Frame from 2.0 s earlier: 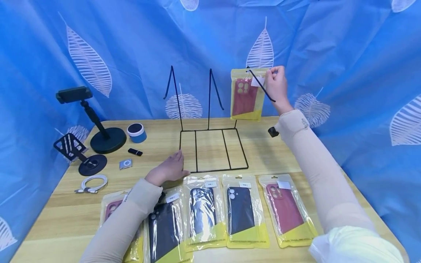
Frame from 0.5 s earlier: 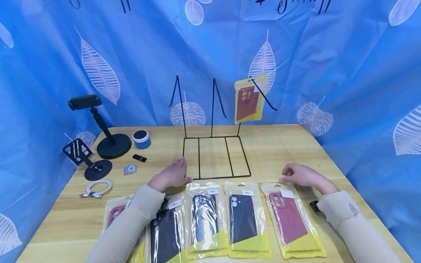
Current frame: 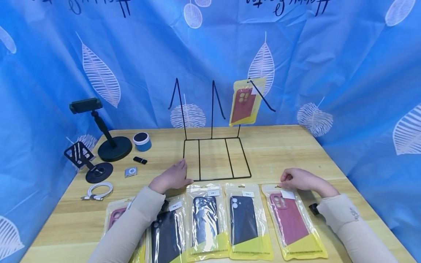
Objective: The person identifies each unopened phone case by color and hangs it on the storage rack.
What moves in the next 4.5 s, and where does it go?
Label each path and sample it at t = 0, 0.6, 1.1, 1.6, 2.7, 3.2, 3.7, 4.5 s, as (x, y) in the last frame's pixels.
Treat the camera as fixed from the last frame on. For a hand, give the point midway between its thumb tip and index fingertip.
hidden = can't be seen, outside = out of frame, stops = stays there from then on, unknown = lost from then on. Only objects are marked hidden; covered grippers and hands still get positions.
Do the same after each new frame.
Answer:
packaged red phone case: (291, 219) (290, 213) (281, 169) (270, 140) (257, 119) (249, 109) (249, 107) (246, 104)
right hand: (284, 187) (295, 179) (295, 143) (291, 111) (273, 90) (265, 81) (265, 80) (256, 168)

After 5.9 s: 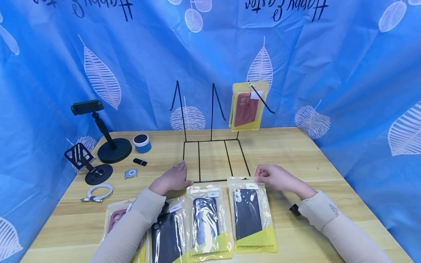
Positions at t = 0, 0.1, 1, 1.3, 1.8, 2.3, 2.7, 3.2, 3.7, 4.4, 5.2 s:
packaged black phone case: (251, 214) (251, 212) (272, 141) (269, 138) (265, 137) (258, 125) (252, 115) (249, 112) stops
right hand: (257, 182) (258, 179) (294, 116) (290, 111) (284, 108) (276, 99) (269, 90) (265, 86) (269, 86) (246, 136) (209, 193)

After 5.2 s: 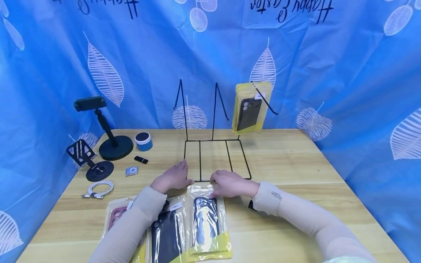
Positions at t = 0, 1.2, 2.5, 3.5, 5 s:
packaged black phone case: (208, 222) (219, 206) (272, 138) (260, 123) (257, 116)
right hand: (210, 192) (231, 179) (289, 119) (272, 100) (253, 147)

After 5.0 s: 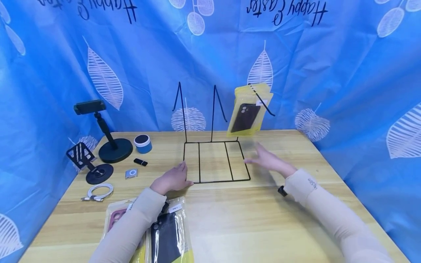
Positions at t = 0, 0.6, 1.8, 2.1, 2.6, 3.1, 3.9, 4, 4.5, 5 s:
packaged black phone case: (168, 237) (168, 237) (168, 237) (169, 240) (177, 219) (183, 141) (178, 138) (175, 142) (174, 133) (181, 122)
left hand: (189, 175) (189, 175) (156, 206) (157, 213) (172, 183) (164, 128) (167, 110) (166, 111) (163, 104) (169, 94)
right hand: (252, 148) (243, 172) stops

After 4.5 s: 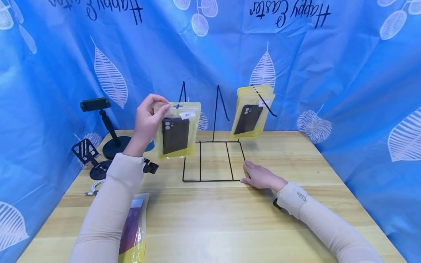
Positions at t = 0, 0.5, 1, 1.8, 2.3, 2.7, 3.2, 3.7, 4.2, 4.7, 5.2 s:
packaged black phone case: (177, 131) (183, 121) (188, 111) (185, 109) stops
packaged red phone case: (132, 231) (132, 231) (132, 231) (132, 231) (132, 231) (132, 231) (132, 231) (131, 218) (135, 220) (138, 225) (142, 220)
left hand: (167, 102) (172, 93) (174, 84) (166, 83) (138, 162) (122, 205) (118, 209) (117, 208) (119, 208) (118, 213) (121, 200)

